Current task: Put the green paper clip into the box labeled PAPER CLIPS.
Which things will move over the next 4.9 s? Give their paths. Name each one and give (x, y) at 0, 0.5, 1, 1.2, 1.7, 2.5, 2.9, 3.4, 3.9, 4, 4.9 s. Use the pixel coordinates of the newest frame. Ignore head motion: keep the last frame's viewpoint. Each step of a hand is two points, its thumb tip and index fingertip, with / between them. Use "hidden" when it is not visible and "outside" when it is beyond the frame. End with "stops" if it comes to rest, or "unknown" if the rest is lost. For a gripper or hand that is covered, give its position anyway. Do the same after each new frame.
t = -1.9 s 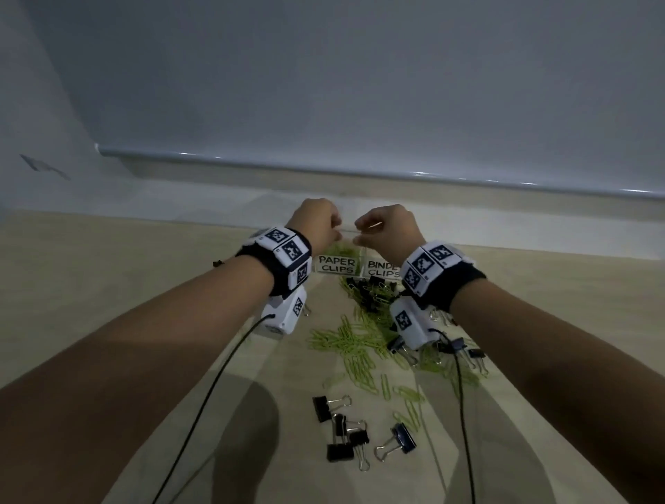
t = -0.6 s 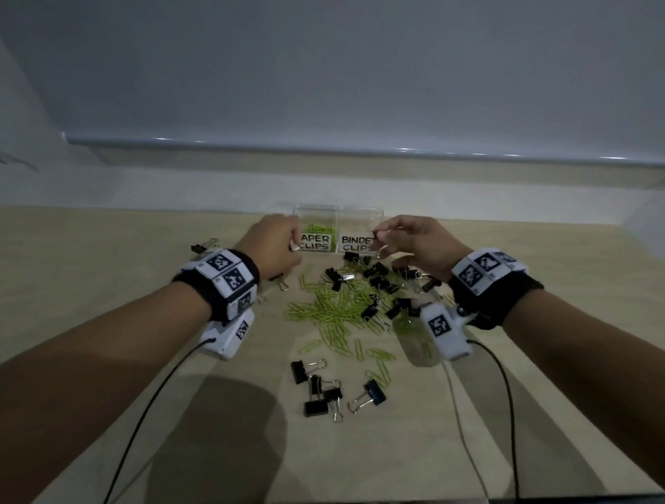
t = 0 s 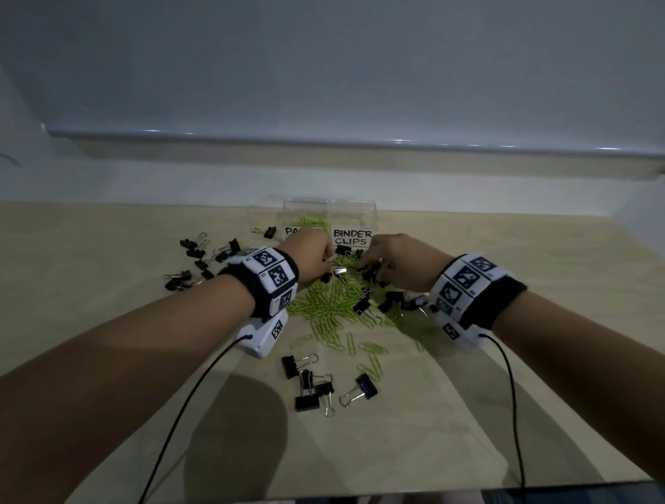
small black binder clip: (326, 277) (326, 277) (319, 280) (319, 275) (276, 245) hidden hidden hidden hidden hidden hidden
shiny black binder clip: (340, 271) (340, 271) (340, 271) (340, 271) (340, 271) (341, 271) (317, 267) hidden hidden hidden hidden
bunch of green paper clips: (324, 306) (324, 306) (324, 306) (324, 306) (324, 306) (324, 306) (324, 306) (324, 306) (322, 302) (322, 301) (315, 186)
left hand: (333, 263)/(328, 261) (264, 243)/(271, 242) (316, 280)/(331, 272) (318, 277)/(336, 267) (270, 237)/(285, 241) (333, 269)/(351, 269) (321, 273)/(321, 267) (261, 249)/(263, 245) (320, 332)/(320, 293) (318, 318)/(319, 294) (308, 205)/(307, 196)
right hand: (381, 271)/(357, 267) (411, 260)/(412, 260) (370, 304)/(351, 303) (367, 308)/(354, 303) (374, 305)/(367, 298) (372, 294)/(369, 289) (356, 298)/(367, 291) (415, 272)/(424, 280) (326, 323)/(323, 287) (330, 311)/(326, 290) (315, 182)/(317, 176)

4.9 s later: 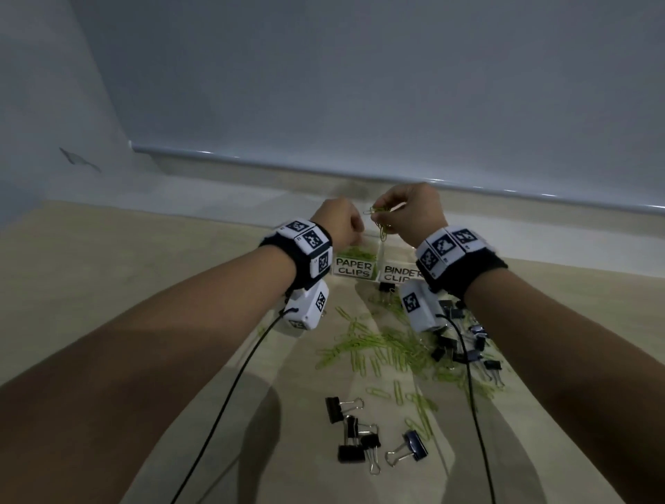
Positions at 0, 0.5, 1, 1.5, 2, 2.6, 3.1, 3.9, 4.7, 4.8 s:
bunch of green paper clips: (372, 220) (356, 257) hidden hidden hidden hidden hidden hidden hidden hidden
bunch of green paper clips: hidden (362, 348) (389, 354) (386, 335) (375, 255) hidden hidden hidden hidden hidden
left hand: (363, 238)/(362, 229) (257, 337)/(260, 337) (344, 383)/(349, 335) (376, 338)/(370, 336) (360, 249)/(358, 248) (376, 276)/(386, 279) (368, 312)/(377, 293) (331, 286)/(331, 275) (395, 289)/(394, 284) (356, 280)/(352, 279)
right hand: (374, 217)/(376, 212) (363, 312)/(347, 316) (418, 372)/(392, 334) (401, 346)/(395, 344) (402, 263)/(400, 259) (415, 278)/(401, 282) (410, 316)/(404, 314) (453, 301)/(433, 297) (473, 309)/(463, 302) (459, 302)/(444, 294)

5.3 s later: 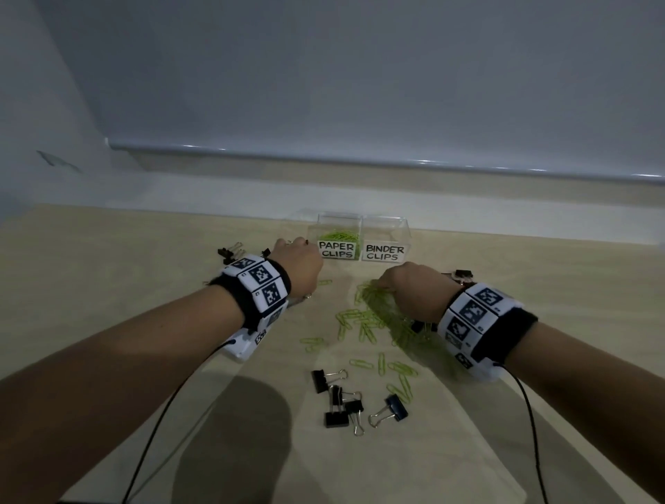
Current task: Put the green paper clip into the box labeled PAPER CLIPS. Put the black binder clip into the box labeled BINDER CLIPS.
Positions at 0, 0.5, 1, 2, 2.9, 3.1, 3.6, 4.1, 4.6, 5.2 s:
large black binder clip: (337, 419) (337, 419) (337, 419) (337, 419) (337, 419) (337, 419) (337, 419) (337, 419) (296, 356) hidden
large black binder clip: (354, 409) (354, 409) (354, 409) (354, 409) (354, 409) (354, 409) (354, 409) (354, 409) (354, 409) (324, 367)
bunch of green paper clips: (372, 307) (369, 313) (374, 303) (349, 239) hidden hidden hidden hidden hidden hidden
bunch of green paper clips: hidden hidden hidden (374, 321) (378, 313) (390, 274) (339, 235) hidden hidden hidden
left hand: (305, 272)/(303, 279) (367, 341)/(364, 292) (354, 305)/(358, 305) (336, 289)/(346, 263) (372, 328)/(370, 314) (369, 324)/(368, 319) (335, 212)/(333, 217) (378, 364)/(370, 347) (319, 357)/(321, 344) (320, 374)/(330, 383)
right hand: (405, 289)/(375, 281) (381, 338)/(373, 300) (391, 304)/(390, 299) (400, 328)/(380, 299) (390, 313)/(386, 306) (395, 281)/(392, 273) (358, 228)/(352, 218) (422, 354)/(413, 339) (438, 318)/(427, 320) (493, 293)/(471, 296)

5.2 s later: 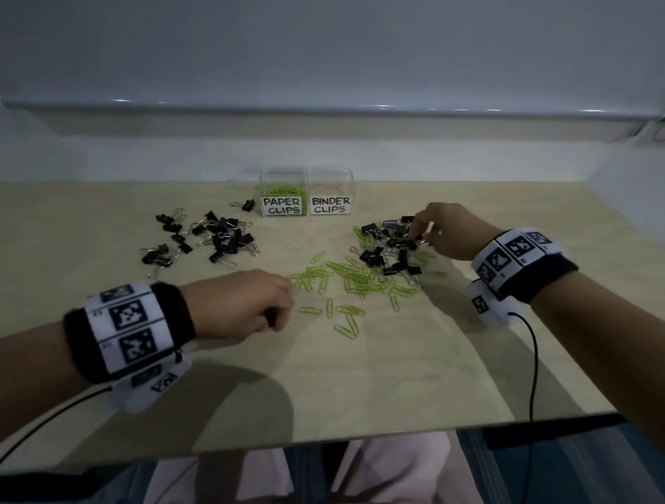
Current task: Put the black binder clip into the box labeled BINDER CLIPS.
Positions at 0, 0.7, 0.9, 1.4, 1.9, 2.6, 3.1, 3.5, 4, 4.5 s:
small black binder clip: hidden (373, 249) (329, 224) hidden hidden hidden hidden (297, 230) stops
left hand: (268, 323)/(278, 330) (377, 256)/(385, 247) (332, 229)/(336, 225) (364, 256)/(369, 245) (347, 222)/(348, 215) (346, 224)/(349, 220) (320, 256)/(327, 253) (340, 255)/(357, 255) (310, 313)/(307, 256) (335, 292)/(333, 278)
right hand: (432, 232)/(413, 238) (407, 263)/(400, 256) (421, 243)/(419, 238) (414, 270)/(413, 267) (432, 239)/(428, 239) (418, 247)/(420, 240) (398, 264)/(396, 265) (445, 261)/(439, 262) (375, 296)/(370, 254) (356, 284)/(351, 274)

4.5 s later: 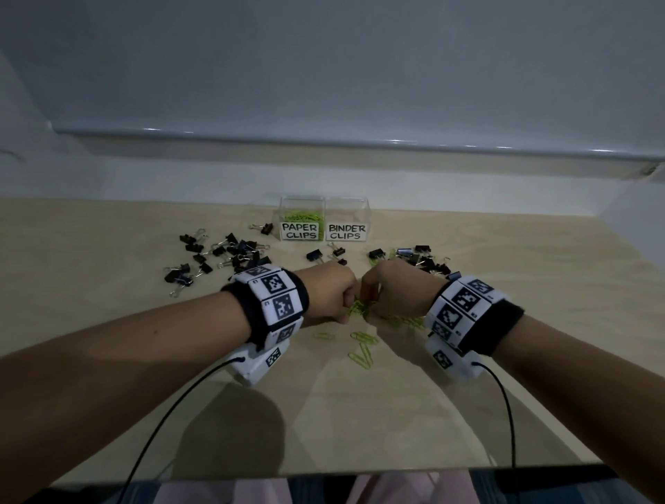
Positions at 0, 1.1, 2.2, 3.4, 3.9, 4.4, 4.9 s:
bunch of green paper clips: (359, 308) (303, 216) hidden hidden hidden hidden hidden
bunch of green paper clips: hidden (357, 310) (363, 314) (324, 216) (308, 217) hidden hidden
left hand: (349, 318)/(347, 304) (298, 203)/(295, 199) (338, 350)/(330, 295) (312, 215)/(307, 215) (299, 202)/(302, 202) (368, 249)/(384, 249) (352, 250)/(359, 238)
right hand: (370, 312)/(365, 301) (319, 208)/(313, 199) (406, 346)/(407, 302) (340, 215)/(337, 209) (345, 201)/(340, 190) (409, 272)/(405, 267) (410, 271)/(415, 274)

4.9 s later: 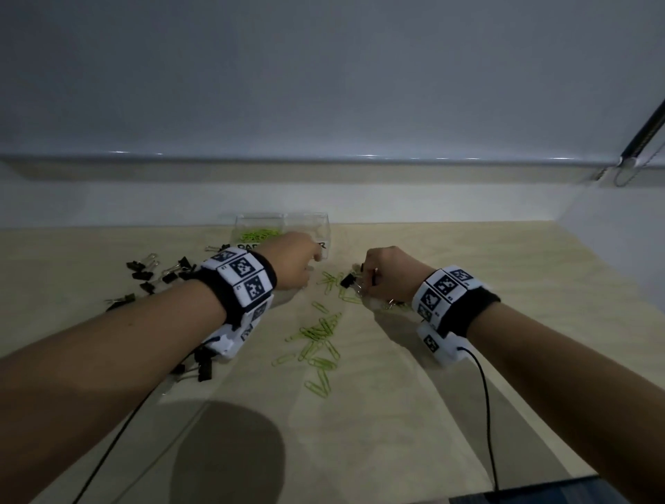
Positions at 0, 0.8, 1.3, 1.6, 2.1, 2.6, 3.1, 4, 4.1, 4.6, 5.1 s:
left hand: (310, 270)/(319, 256) (350, 290)/(359, 282) (335, 281)/(345, 268) (339, 292)/(344, 284) (398, 304)/(392, 294) (386, 288)/(388, 289) (405, 315)/(403, 301) (399, 318)/(401, 318) (399, 305)/(404, 305) (413, 310)/(412, 302) (354, 297)/(358, 287)
right hand: (371, 288)/(376, 290) (404, 262)/(396, 261) (375, 287)/(360, 274) (383, 289)/(376, 273) (415, 270)/(400, 271) (418, 285)/(412, 276) (415, 316)/(413, 299) (434, 283)/(422, 283) (442, 286)/(425, 287) (447, 285)/(439, 284) (383, 273)/(370, 273)

